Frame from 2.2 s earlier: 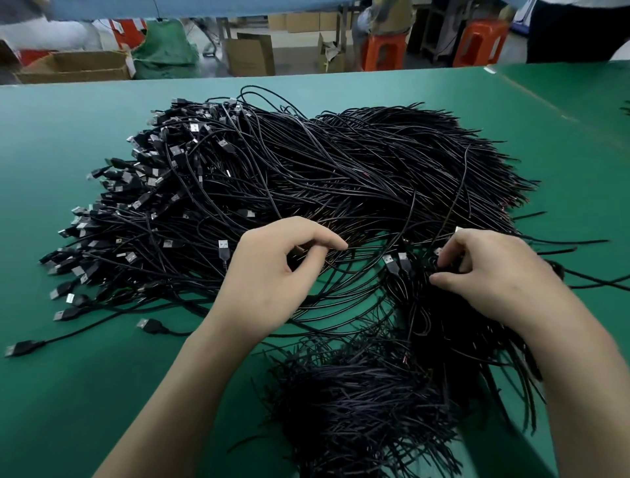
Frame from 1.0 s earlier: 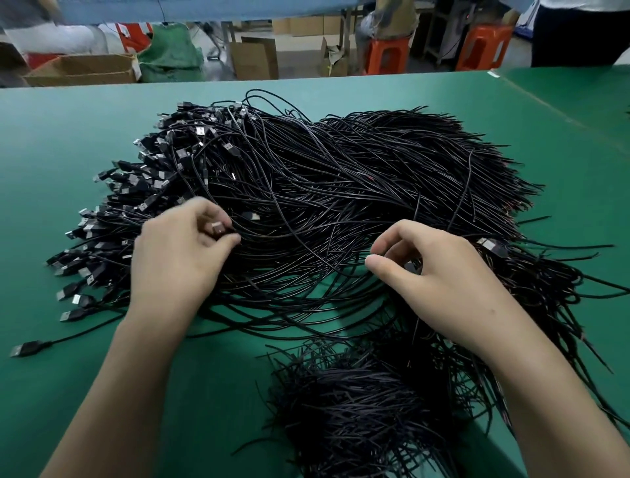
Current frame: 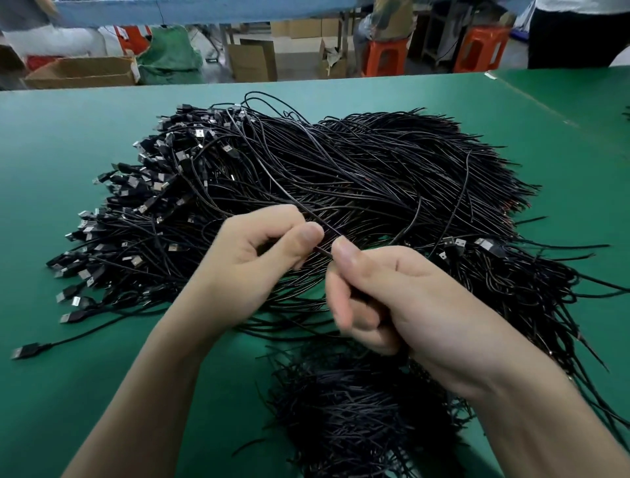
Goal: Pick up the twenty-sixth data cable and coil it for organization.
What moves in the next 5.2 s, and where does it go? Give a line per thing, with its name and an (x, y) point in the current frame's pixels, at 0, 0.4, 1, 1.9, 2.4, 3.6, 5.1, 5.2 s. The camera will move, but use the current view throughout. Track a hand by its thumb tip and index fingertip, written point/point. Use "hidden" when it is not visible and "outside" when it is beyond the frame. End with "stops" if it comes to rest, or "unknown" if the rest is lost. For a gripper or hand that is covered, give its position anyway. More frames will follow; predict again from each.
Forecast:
black USB data cable: (326, 251) (331, 264) (344, 261) (339, 254) (407, 228) (347, 251) (328, 233) (364, 252)
left hand: (316, 222)/(298, 268) (329, 215)/(292, 277) (308, 200)/(322, 229) (322, 211)/(314, 246) (367, 244)/(362, 263) (344, 236)/(341, 230) (320, 204)/(324, 205) (350, 228)/(352, 222)
right hand: (333, 242)/(340, 325) (334, 258)/(357, 350) (330, 294)/(374, 375) (341, 254)/(341, 323) (404, 201)/(373, 229) (341, 260)/(323, 307) (391, 193)/(309, 267) (383, 194)/(303, 245)

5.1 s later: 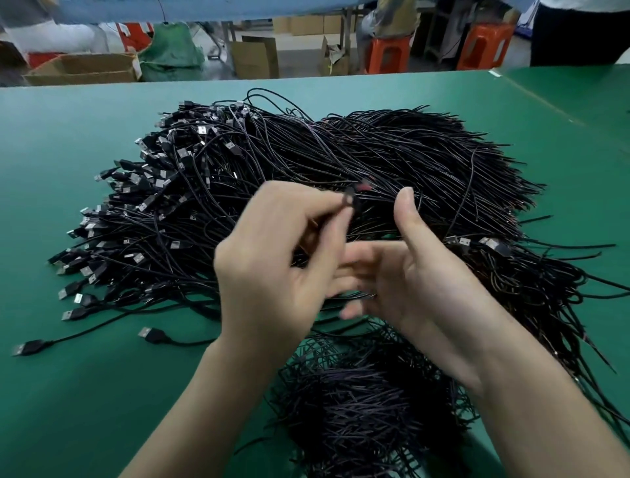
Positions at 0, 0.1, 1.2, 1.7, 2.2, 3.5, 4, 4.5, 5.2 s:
black USB data cable: (333, 232) (368, 251) (348, 220) (356, 234) (393, 212) (369, 214) (370, 213) (357, 226) (348, 229)
black twist tie: hidden hidden hidden hidden hidden (343, 213) (351, 222) (373, 234) (361, 227)
left hand: (325, 202)/(329, 203) (355, 226)/(357, 220) (362, 216)/(346, 273) (366, 217)/(383, 222) (388, 291)/(372, 312) (331, 219)/(346, 209) (333, 227)/(357, 215) (351, 233)/(357, 254) (350, 210)/(351, 253)
right hand: (397, 191)/(313, 266) (389, 192)/(306, 243) (352, 238)/(346, 239) (368, 240)/(355, 251) (388, 222)/(396, 257) (368, 225)/(361, 260) (368, 218)/(363, 255) (357, 236)/(352, 273) (362, 233)/(334, 281)

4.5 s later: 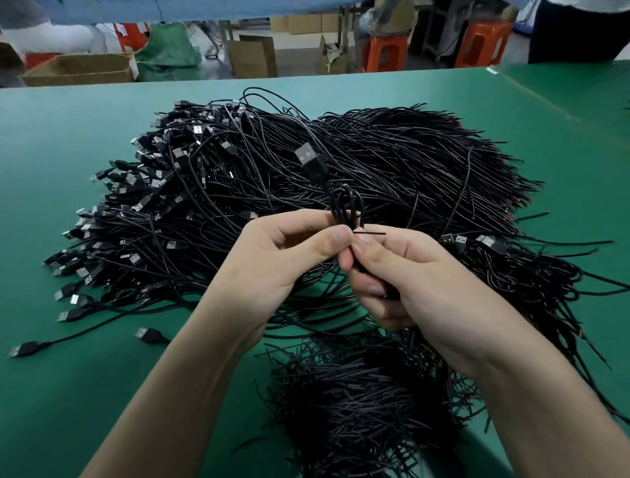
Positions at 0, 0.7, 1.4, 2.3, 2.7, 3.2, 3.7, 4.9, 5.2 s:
black USB data cable: (350, 225) (341, 228) (358, 239) (361, 244) (383, 238) (393, 238) (371, 223) (388, 259) (418, 236)
black twist tie: (366, 233) (354, 226) (369, 227) (367, 228) (388, 219) (384, 235) (376, 233) (380, 235) hidden
left hand: (345, 232)/(351, 253) (343, 209)/(345, 251) (360, 224)/(379, 239) (358, 229)/(360, 257) (343, 219)/(379, 215) (366, 240)/(385, 215) (371, 253)/(370, 213) (343, 242)/(374, 234) (330, 234)/(353, 225)
right hand: (351, 234)/(346, 272) (355, 231)/(328, 280) (377, 206)/(379, 218) (367, 218)/(379, 234) (392, 201)/(408, 220) (390, 210)/(400, 228) (379, 217)/(391, 234) (373, 212)/(357, 232) (400, 239)/(418, 226)

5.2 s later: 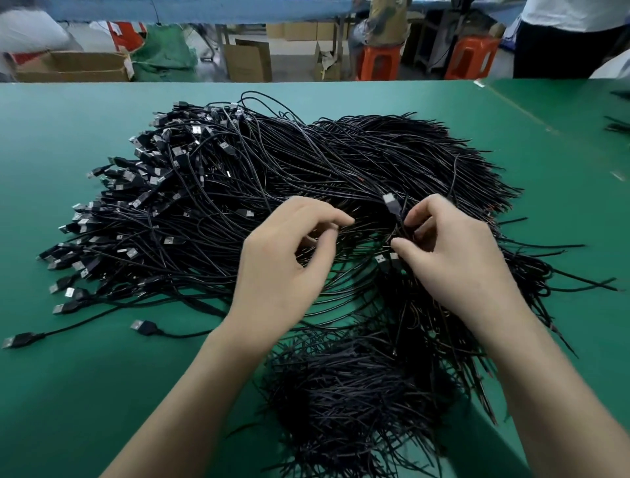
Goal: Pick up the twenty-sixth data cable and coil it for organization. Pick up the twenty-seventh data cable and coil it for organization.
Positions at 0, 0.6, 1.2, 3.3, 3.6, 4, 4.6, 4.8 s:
black USB data cable: (407, 235) (467, 269) hidden hidden hidden hidden hidden hidden
black USB data cable: hidden hidden (247, 171) (319, 157) (404, 200) (333, 225) (353, 192) (343, 232)
left hand: (325, 231)/(347, 222) (247, 181)/(253, 170) (246, 168)/(241, 149) (278, 185)/(308, 175) (361, 245)/(389, 257) (313, 166)/(305, 190) (346, 206)/(336, 226) (321, 181)/(315, 197)
right hand: (391, 237)/(407, 225) (440, 271)/(450, 268) (389, 296)/(384, 285) (374, 137)/(373, 177) (432, 133)/(392, 122) (321, 185)/(299, 251) (356, 176)/(345, 218) (330, 190)/(309, 252)

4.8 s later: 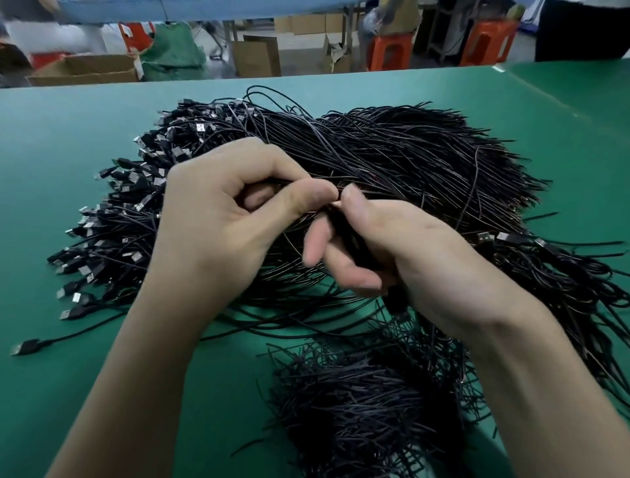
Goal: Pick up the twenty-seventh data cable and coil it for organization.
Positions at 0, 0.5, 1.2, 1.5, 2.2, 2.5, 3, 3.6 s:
black USB data cable: (352, 237) (432, 157) (348, 258) (353, 280) (353, 265) (316, 200) (385, 212) (347, 196)
left hand: (326, 180)/(320, 198) (372, 235)/(365, 270) (325, 232)/(341, 218) (326, 257)/(328, 258) (335, 272)/(332, 280) (310, 209)/(313, 223) (374, 231)/(368, 228) (356, 191)/(359, 224)
right hand: (337, 190)/(314, 260) (413, 146)/(374, 163) (334, 252)/(318, 290) (331, 262)/(331, 289) (340, 254)/(354, 250) (399, 171)/(386, 225) (374, 181)/(351, 222) (342, 203)/(335, 207)

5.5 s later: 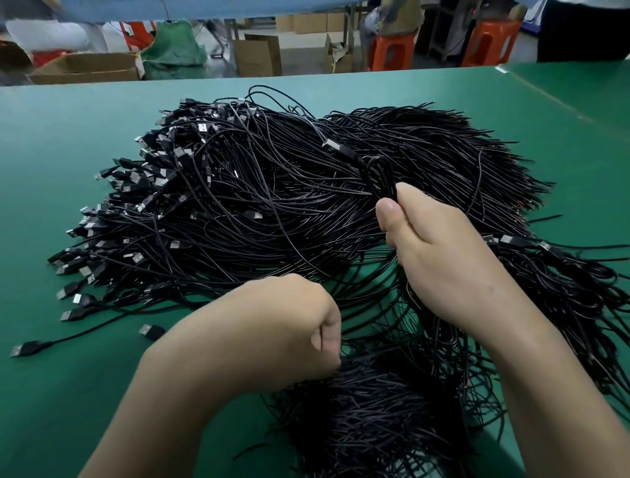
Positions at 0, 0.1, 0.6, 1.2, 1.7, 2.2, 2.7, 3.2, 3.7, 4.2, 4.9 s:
black USB data cable: (389, 197) (391, 194) (361, 198) (364, 198) (357, 205) (349, 215) (350, 217) (334, 215) (341, 233) (349, 225) (362, 195)
black twist tie: (341, 365) (329, 339) (331, 222) (350, 207) (344, 213) (367, 223) (362, 211) (352, 210) (347, 223) (359, 207) (373, 200)
left hand: (336, 351)/(322, 363) (323, 319)/(322, 327) (328, 229)/(321, 209) (316, 207)/(351, 200) (342, 234)/(348, 212) (341, 224)/(352, 222) (354, 210)/(358, 237) (342, 203)/(358, 225) (349, 229)/(367, 245) (351, 214)/(371, 225) (364, 232)/(347, 173)
right hand: (379, 196)/(402, 234) (383, 193)/(402, 232) (354, 203)/(364, 245) (365, 201)/(369, 245) (360, 210)/(366, 253) (351, 226)/(357, 268) (350, 224)/(350, 267) (343, 220)/(338, 232) (346, 216)/(357, 221) (361, 195)/(369, 210) (374, 195)/(379, 210)

